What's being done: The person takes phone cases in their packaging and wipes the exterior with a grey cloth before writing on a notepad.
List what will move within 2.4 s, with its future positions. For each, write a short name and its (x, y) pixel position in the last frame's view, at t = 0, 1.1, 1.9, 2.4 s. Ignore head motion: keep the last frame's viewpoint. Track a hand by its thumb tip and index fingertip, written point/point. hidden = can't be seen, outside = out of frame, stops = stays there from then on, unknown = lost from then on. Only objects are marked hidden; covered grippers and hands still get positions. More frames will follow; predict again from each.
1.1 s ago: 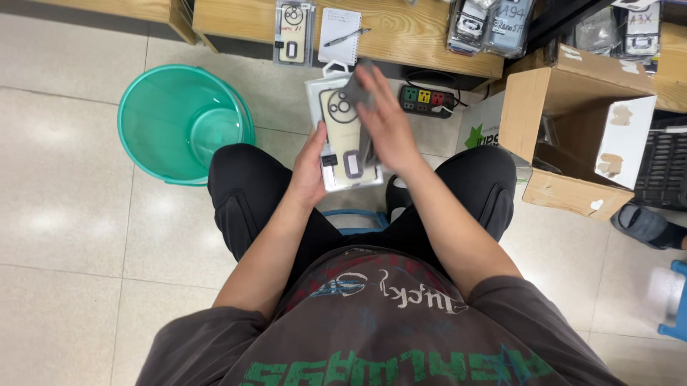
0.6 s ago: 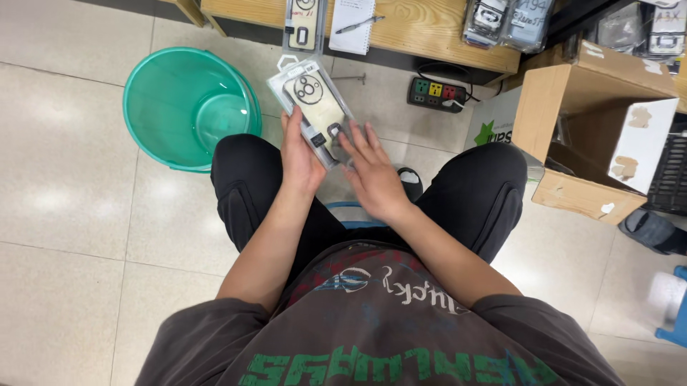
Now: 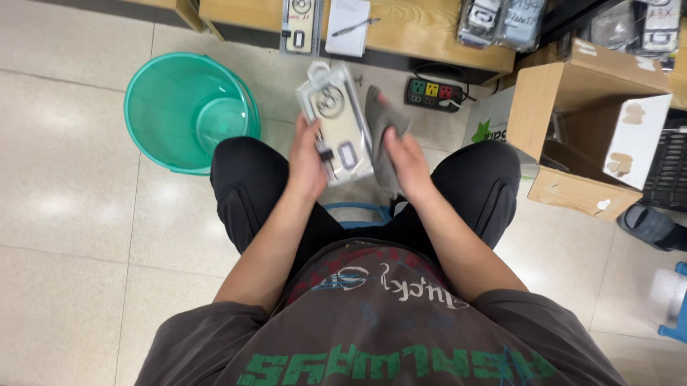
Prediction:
packaged cream phone cases: (336, 127) (373, 150) (371, 142) (349, 119)
grey cloth: (383, 134) (381, 88) (378, 76) (374, 83)
left hand: (319, 121)/(311, 106) (364, 114)/(335, 77) (341, 98)/(384, 93) (325, 84)/(345, 85)
right hand: (388, 119)/(372, 112) (375, 109)/(386, 53) (365, 78)/(394, 31) (357, 91)/(381, 42)

